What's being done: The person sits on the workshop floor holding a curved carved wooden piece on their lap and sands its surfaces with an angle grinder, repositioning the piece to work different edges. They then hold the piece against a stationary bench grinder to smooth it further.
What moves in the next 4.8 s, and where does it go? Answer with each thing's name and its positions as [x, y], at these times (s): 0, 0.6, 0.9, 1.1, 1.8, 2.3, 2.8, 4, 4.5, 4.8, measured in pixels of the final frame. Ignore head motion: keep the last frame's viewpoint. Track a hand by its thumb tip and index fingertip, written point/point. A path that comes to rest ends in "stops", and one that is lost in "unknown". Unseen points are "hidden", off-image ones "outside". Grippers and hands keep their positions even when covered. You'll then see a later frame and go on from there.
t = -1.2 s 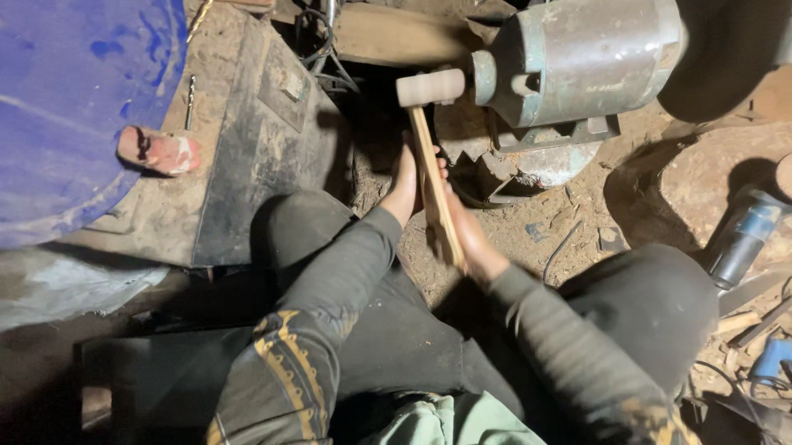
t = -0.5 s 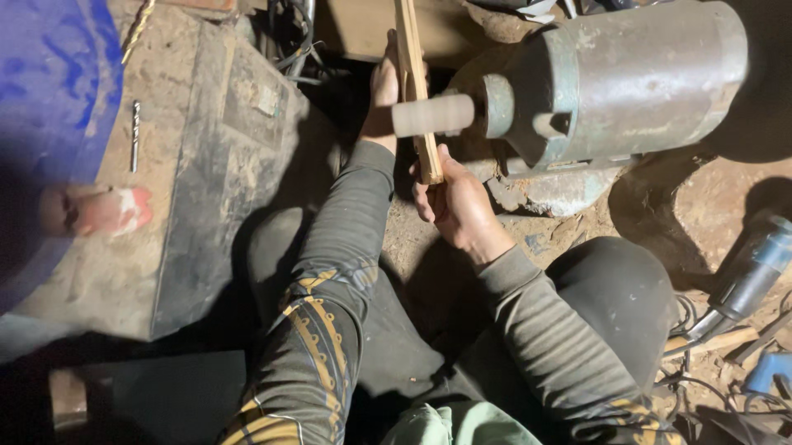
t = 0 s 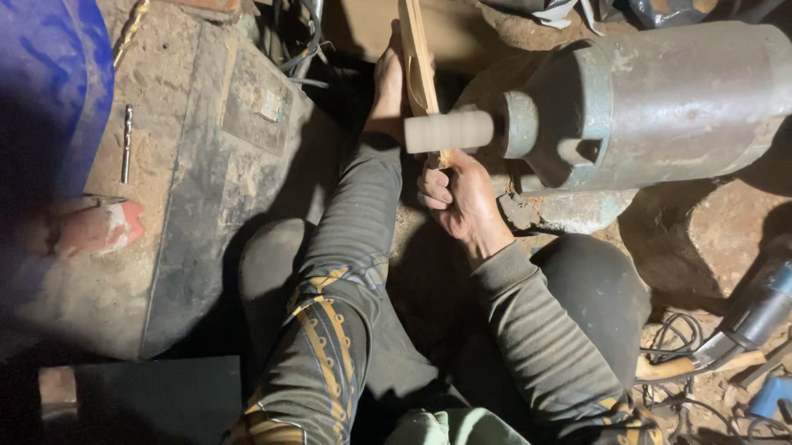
carved wooden piece: [422, 74] [436, 69] [443, 67] [442, 65] [444, 68] [443, 68] [453, 62] [449, 55] [434, 56] [408, 65]
left hand: [390, 0]/[428, 32] outside/[446, 28] outside/[451, 27] outside/[452, 29] [425, 3]/[454, 32] [426, 5]/[456, 30] outside/[465, 19] [435, 12]/[463, 41] [418, 14]/[447, 45] [395, 17]/[425, 41]
right hand: [441, 151]/[435, 161] [453, 152]/[456, 161] [458, 152]/[453, 153] [458, 151]/[453, 152] [459, 149]/[455, 154] [458, 148]/[454, 156] [468, 140]/[461, 148] [463, 150]/[458, 155] [450, 142]/[437, 152] [423, 143]/[415, 152]

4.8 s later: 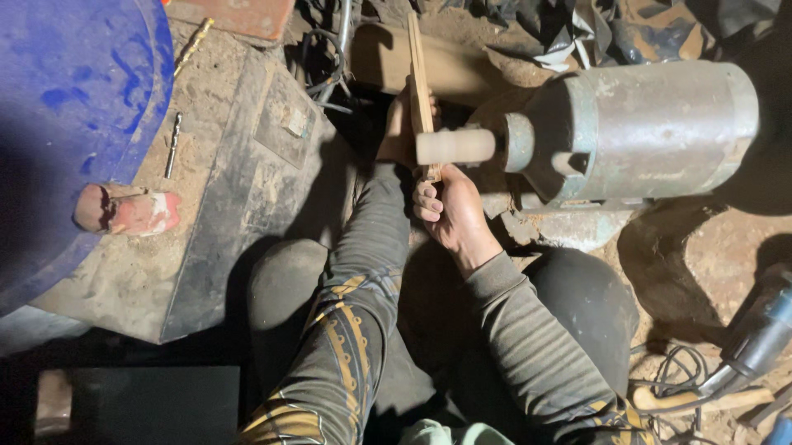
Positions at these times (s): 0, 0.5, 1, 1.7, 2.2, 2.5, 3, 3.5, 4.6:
carved wooden piece: [421, 96] [422, 87] [422, 92] [425, 91] [422, 91] [421, 88] [423, 92] [423, 90] [431, 115]
left hand: [411, 57]/[437, 78] [408, 46]/[436, 69] [406, 51]/[438, 77] [407, 48]/[435, 71] [408, 50]/[434, 74] [409, 48]/[434, 72] [409, 50]/[436, 75] [409, 48]/[436, 72] [420, 76]/[445, 97]
right hand: [432, 165]/[424, 172] [432, 163]/[421, 166] [440, 163]/[425, 174] [435, 163]/[423, 166] [439, 163]/[423, 171] [433, 164]/[420, 168] [438, 164]/[423, 171] [434, 165]/[422, 168] [452, 176]/[429, 195]

